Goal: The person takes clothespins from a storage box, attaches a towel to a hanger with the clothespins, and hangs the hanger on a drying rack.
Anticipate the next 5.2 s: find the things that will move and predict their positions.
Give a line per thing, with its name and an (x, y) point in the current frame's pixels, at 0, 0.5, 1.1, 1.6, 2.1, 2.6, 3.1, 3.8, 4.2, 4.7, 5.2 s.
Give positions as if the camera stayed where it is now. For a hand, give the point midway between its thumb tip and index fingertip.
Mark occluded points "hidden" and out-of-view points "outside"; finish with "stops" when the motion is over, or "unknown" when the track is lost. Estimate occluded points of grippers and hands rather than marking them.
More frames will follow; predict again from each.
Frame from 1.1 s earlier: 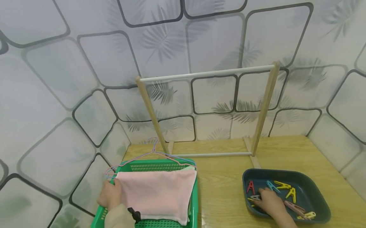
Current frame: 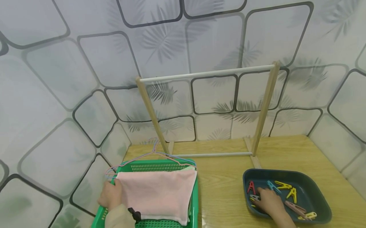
gray clothespin: (255, 198) (255, 199) (256, 199) (255, 198) (256, 195) (255, 196) (257, 197) (258, 198) (258, 198) (257, 193) (258, 191)
right hand: (253, 198) (254, 200) (254, 201) (253, 199) (253, 198) (255, 197) (258, 199) (260, 203) (259, 201) (257, 197) (259, 195)

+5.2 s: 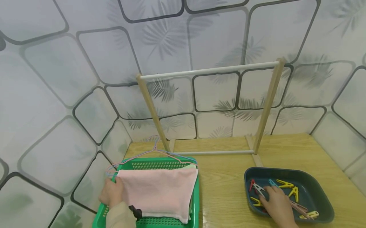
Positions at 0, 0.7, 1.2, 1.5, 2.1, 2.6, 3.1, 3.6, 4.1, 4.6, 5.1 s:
left hand: (114, 180) (114, 180) (114, 177) (113, 174) (135, 157) (147, 153) (147, 156) (146, 154) (144, 153) (144, 153) (150, 155)

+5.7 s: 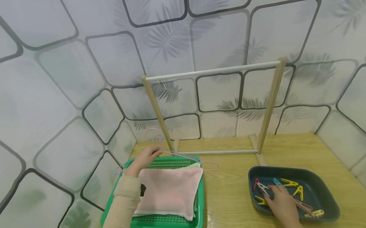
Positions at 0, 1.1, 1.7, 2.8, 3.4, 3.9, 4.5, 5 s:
pink towel: (164, 191) (169, 168) (190, 151) (209, 149) (210, 148) (211, 149) (213, 152) (212, 154)
pink wire hanger: (161, 151) (161, 131) (174, 112) (201, 108) (203, 109) (205, 111) (208, 113) (208, 115)
gray clothespin: (263, 188) (263, 188) (263, 188) (280, 174) (276, 158) (283, 150) (278, 139) (271, 137)
left hand: (160, 154) (161, 131) (176, 111) (202, 108) (204, 108) (206, 109) (209, 112) (210, 114)
right hand: (265, 192) (264, 193) (265, 192) (280, 175) (282, 158) (289, 149) (286, 140) (274, 137)

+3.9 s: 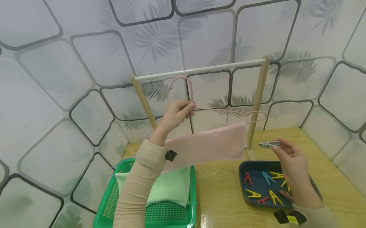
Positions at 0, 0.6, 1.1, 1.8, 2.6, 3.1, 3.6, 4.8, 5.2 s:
pink towel: (200, 146) (202, 149) (202, 151) (201, 153) (198, 155) (196, 156) (197, 158) stops
pink wire hanger: (194, 109) (197, 111) (197, 113) (203, 117) (204, 121) (203, 122) (199, 119) (200, 121) (199, 122)
gray clothespin: (269, 145) (265, 134) (258, 133) (253, 136) (249, 142) (247, 143) (248, 140) (248, 143) (250, 144)
left hand: (195, 107) (198, 110) (199, 112) (204, 118) (204, 121) (202, 121) (200, 118) (201, 120) (200, 121)
right hand: (274, 144) (272, 135) (260, 132) (256, 134) (250, 138) (246, 141) (244, 139) (245, 143) (247, 144)

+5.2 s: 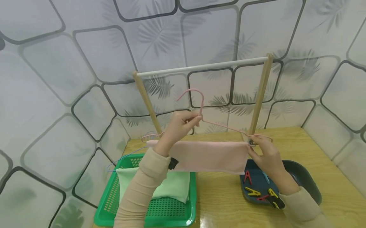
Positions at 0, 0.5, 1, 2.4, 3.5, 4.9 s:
pink towel: (200, 156) (202, 157) (201, 157) (208, 160) (213, 154) (212, 153)
pink wire hanger: (201, 120) (200, 120) (200, 120) (203, 121) (209, 115) (210, 115)
left hand: (202, 119) (201, 119) (201, 119) (204, 120) (164, 137) (177, 125)
right hand: (249, 142) (251, 142) (251, 142) (234, 133) (241, 127) unknown

